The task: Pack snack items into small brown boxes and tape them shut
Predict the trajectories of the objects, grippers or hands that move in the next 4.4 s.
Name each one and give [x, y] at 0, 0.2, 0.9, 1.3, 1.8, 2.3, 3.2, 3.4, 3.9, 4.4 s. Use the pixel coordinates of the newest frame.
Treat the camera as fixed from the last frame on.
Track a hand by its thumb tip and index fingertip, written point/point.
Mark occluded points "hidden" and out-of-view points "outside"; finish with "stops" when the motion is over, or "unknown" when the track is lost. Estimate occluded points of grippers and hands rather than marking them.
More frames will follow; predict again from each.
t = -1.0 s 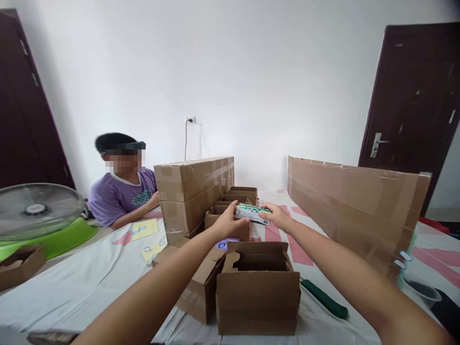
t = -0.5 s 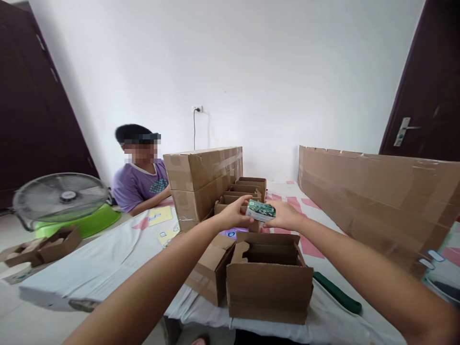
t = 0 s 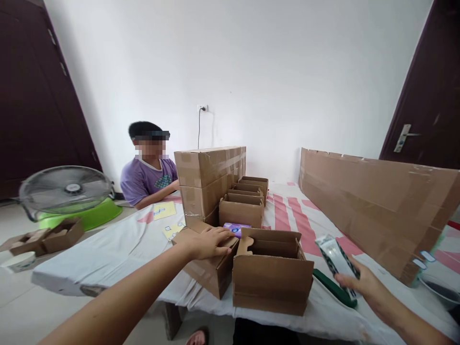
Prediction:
green and white tube: [336, 261] [338, 299] [297, 278] [300, 278] [294, 282] [273, 289] [240, 257] [240, 257] [238, 258] [234, 250]
closed small brown box: [207, 257] [203, 262] [191, 266] stops
open small brown box: [272, 272] [272, 272] [252, 261] [247, 245] [245, 234] [242, 232] stops
left hand: [230, 251]/[237, 236] [212, 261]/[228, 246] [249, 310]/[256, 286] [241, 273]/[249, 262] [249, 265]/[249, 249] [279, 314]/[293, 284] [239, 266]/[251, 250] [243, 267]/[246, 255] [237, 265]/[237, 255] [235, 265]/[232, 249]
right hand: [336, 268]/[328, 254] [337, 303]/[324, 286] [291, 274]/[290, 280] [299, 274]/[294, 278] [290, 284]/[288, 281] [281, 311]/[278, 282] [280, 305]/[277, 289] [275, 272]/[277, 254] [256, 258]/[256, 241] [237, 260]/[228, 249]

